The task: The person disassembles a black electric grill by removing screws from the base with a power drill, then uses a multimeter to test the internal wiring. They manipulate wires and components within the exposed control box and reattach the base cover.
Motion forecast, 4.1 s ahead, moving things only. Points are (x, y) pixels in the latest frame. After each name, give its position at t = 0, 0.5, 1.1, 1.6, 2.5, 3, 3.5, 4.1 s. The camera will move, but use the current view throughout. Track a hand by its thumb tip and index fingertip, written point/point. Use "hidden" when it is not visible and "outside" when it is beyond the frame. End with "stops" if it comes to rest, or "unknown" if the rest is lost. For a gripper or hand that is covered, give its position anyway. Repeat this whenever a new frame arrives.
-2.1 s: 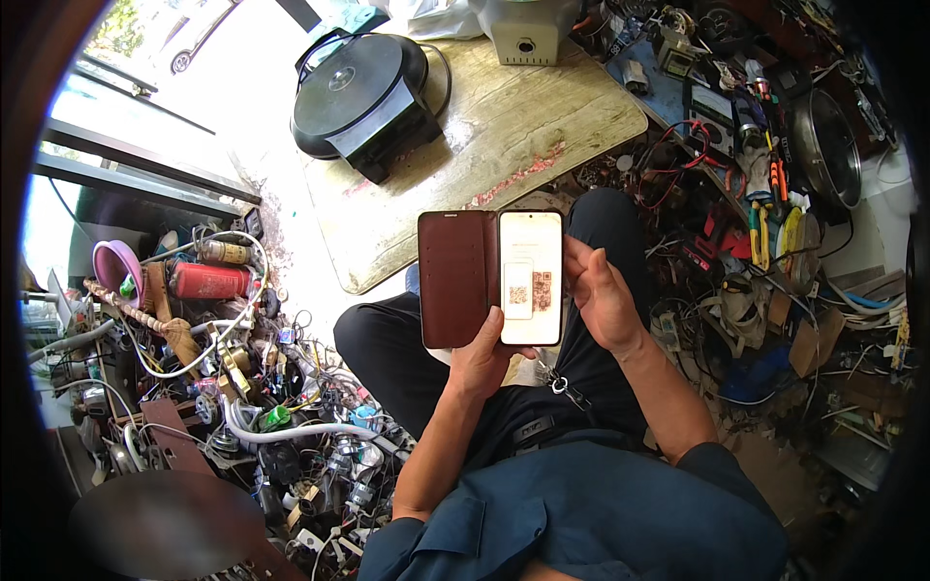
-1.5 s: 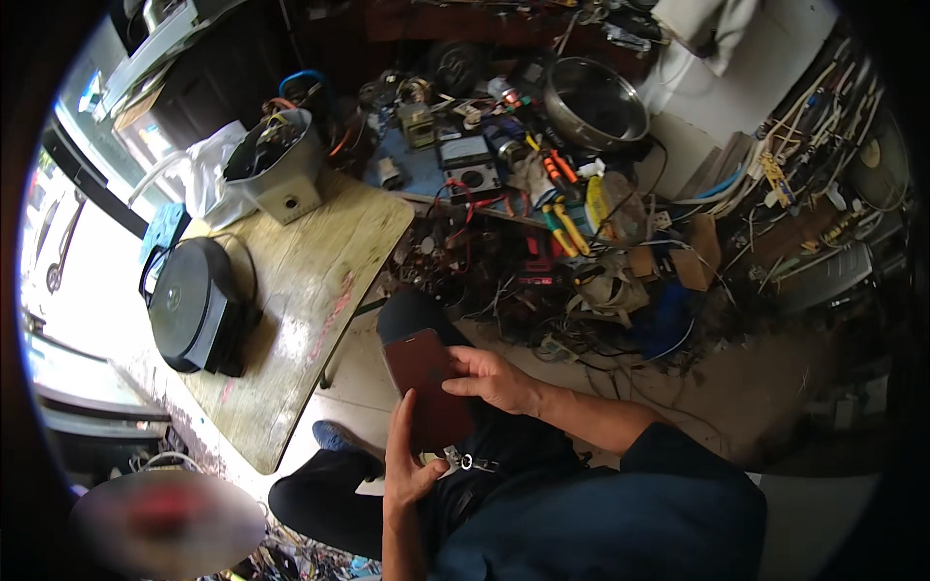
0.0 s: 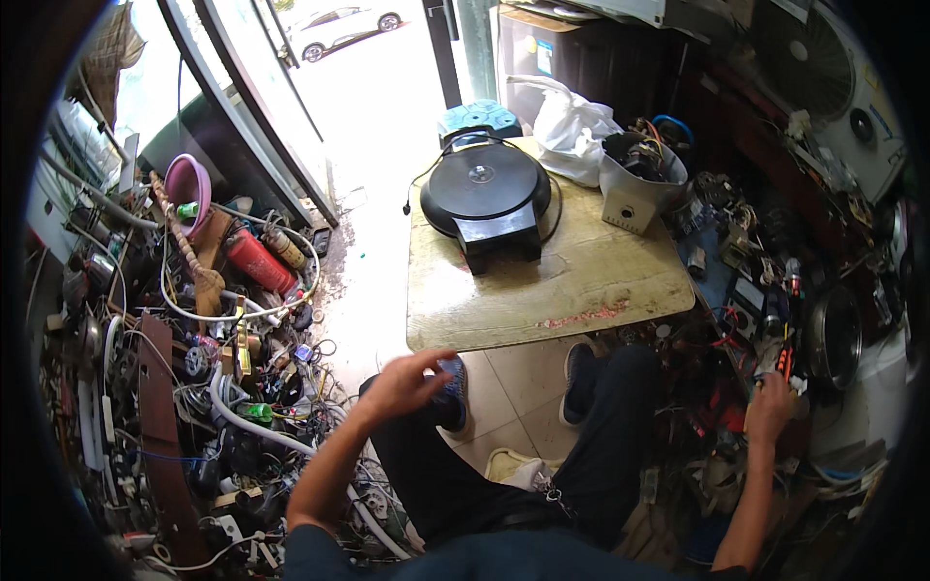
round black electric grill: (488, 192) (488, 192) (482, 191) (485, 186) (473, 216) (472, 265) (482, 282) (466, 245)
black power cord with plug: (559, 200) (559, 200) (559, 200) (516, 151) (424, 154) (359, 256) (412, 343) (419, 331)
left hand: (448, 377)/(452, 353) (445, 253)/(441, 251) (432, 196)/(414, 177) (448, 139)/(441, 127) (389, 174)/(385, 180) (357, 281)/(372, 292) (415, 351)/(439, 354) (435, 359)/(447, 360)
right hand: (762, 391)/(770, 377) (568, 261)/(572, 250) (517, 255)/(547, 226) (512, 263)/(540, 230) (527, 257)/(554, 226) (553, 268)/(570, 257) (552, 258)/(588, 241) (484, 308)/(480, 281)

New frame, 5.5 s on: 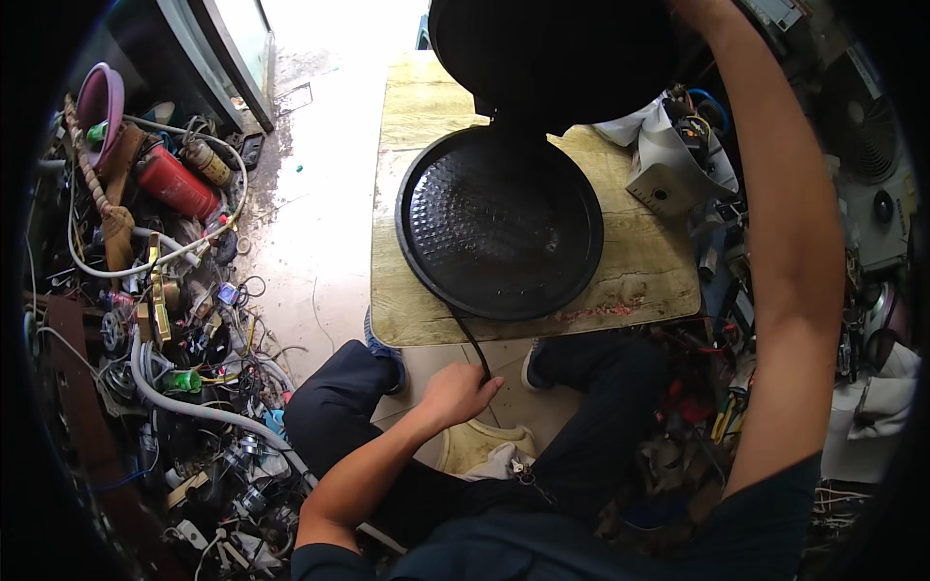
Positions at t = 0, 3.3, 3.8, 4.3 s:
left hand: (500, 379)/(474, 390) (458, 249)/(432, 198) (458, 237)/(425, 194) (354, 212)/(361, 199)

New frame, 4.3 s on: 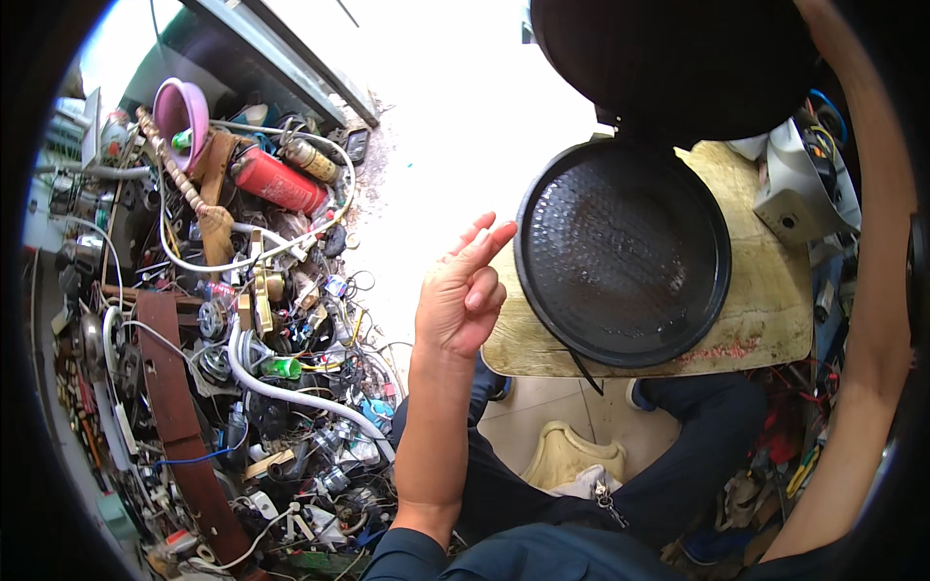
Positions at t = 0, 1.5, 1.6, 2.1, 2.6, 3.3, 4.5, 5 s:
round black electric grill: (628, 225) (647, 249) (649, 249) (636, 252) (633, 253) (636, 216) (620, 238) (623, 258)
left hand: (475, 239)/(483, 220) (398, 212)/(371, 198) (398, 212)/(372, 198) (404, 215)/(377, 200) (410, 213)/(385, 198) (412, 213)/(386, 195) (420, 213)/(395, 196) (454, 237)/(441, 223)

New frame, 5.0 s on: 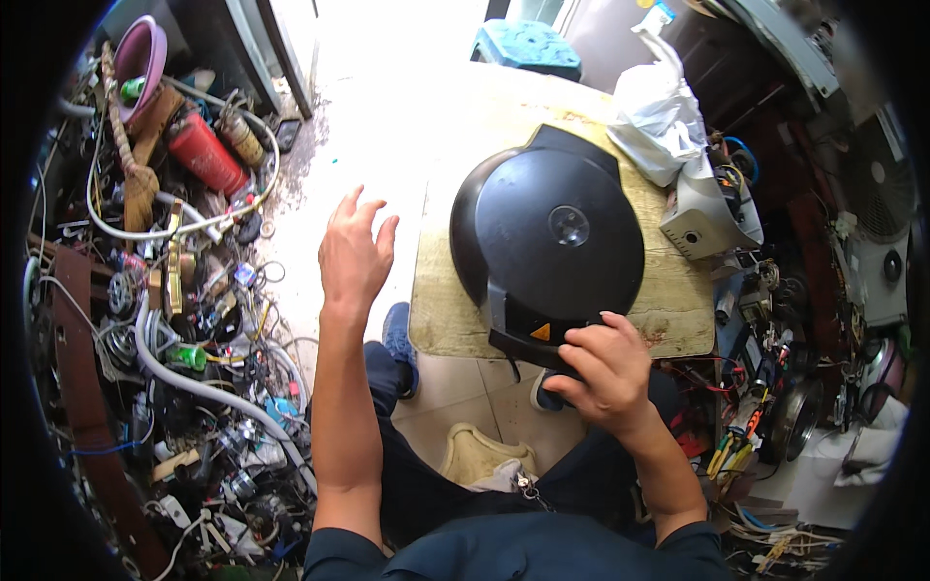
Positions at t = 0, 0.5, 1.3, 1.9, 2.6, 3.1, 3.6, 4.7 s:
round black electric grill: (549, 244) (541, 240) (553, 250) (551, 246) (557, 283) (546, 282) (565, 301) (565, 301)
black power cord with plug: (514, 370) (514, 370) (514, 370) (391, 206) (461, 106) (570, 131) (666, 167) (666, 263)
left hand: (392, 218)/(380, 205) (426, 263)/(442, 229) (510, 364)/(444, 341) (354, 279)/(317, 259) (390, 127)/(378, 94) (613, 65)/(642, 46) (629, 230)/(671, 235) (355, 288)/(353, 253)
right hand: (558, 370)/(573, 346) (642, 264)/(637, 261) (548, 364)/(566, 338) (560, 361)/(576, 346) (540, 414)/(558, 405) (432, 420)/(463, 405) (531, 411)/(543, 400) (682, 287)/(670, 288)

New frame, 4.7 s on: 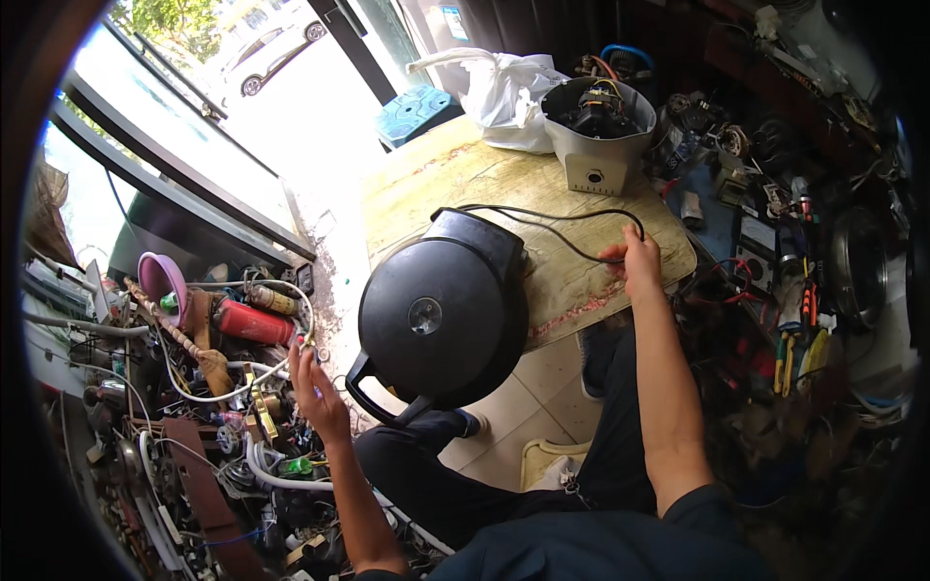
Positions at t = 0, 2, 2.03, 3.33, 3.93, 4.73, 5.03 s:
round black electric grill: (442, 317) (444, 307) (445, 307) (417, 260) (432, 252) (421, 260) (421, 260)
black power cord with plug: (581, 218) (646, 252) (646, 252) (646, 252) (646, 252) (621, 225) (629, 236)
left hand: (322, 366)/(313, 348) (359, 362)/(315, 349) (358, 360)/(315, 345) (330, 267)/(347, 269) (353, 236)/(366, 250) (319, 237)/(315, 236) (444, 328)/(397, 292)
right hand: (630, 224)/(620, 232) (528, 238)/(517, 246) (530, 239)/(519, 247) (451, 185)/(480, 236) (478, 184)/(497, 234) (537, 275)/(547, 270) (554, 304)/(553, 300)

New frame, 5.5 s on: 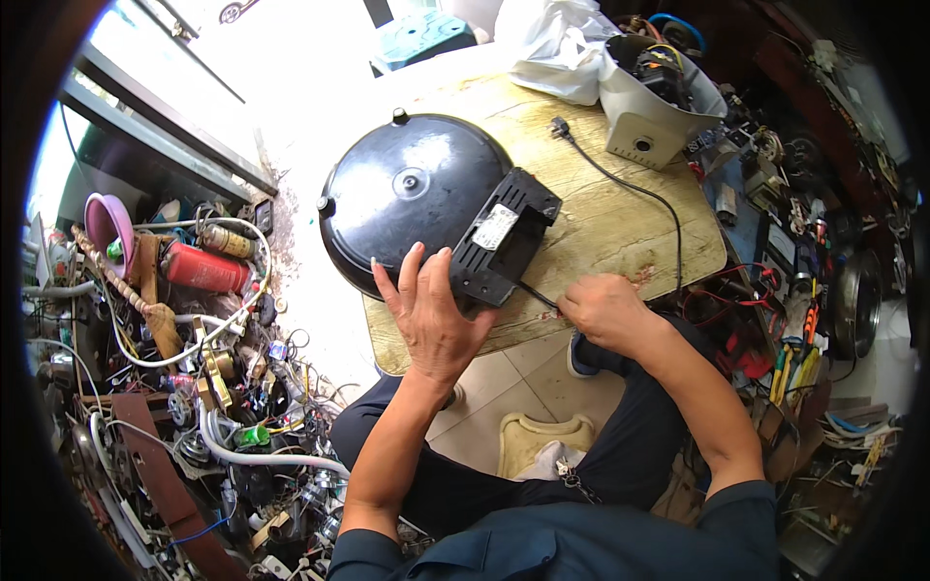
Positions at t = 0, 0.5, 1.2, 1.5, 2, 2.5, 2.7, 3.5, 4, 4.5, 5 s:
black power cord with plug: (677, 240) (682, 263) (654, 223) (655, 226) (682, 286) stops
left hand: (486, 302)/(447, 251) (492, 306)/(446, 255) (426, 394)/(396, 284) (314, 323)/(359, 260) (537, 434)/(551, 393) (492, 423)/(491, 400) (492, 415)/(490, 395) (508, 417)/(507, 391) (754, 350)/(780, 318) (754, 363)/(772, 337) (773, 346)/(779, 328)
right hand: (574, 316)/(575, 309) (594, 359)/(588, 342) (624, 250)/(624, 240) (611, 253)/(611, 242) (617, 278)/(622, 267) (815, 436)/(834, 407) unknown

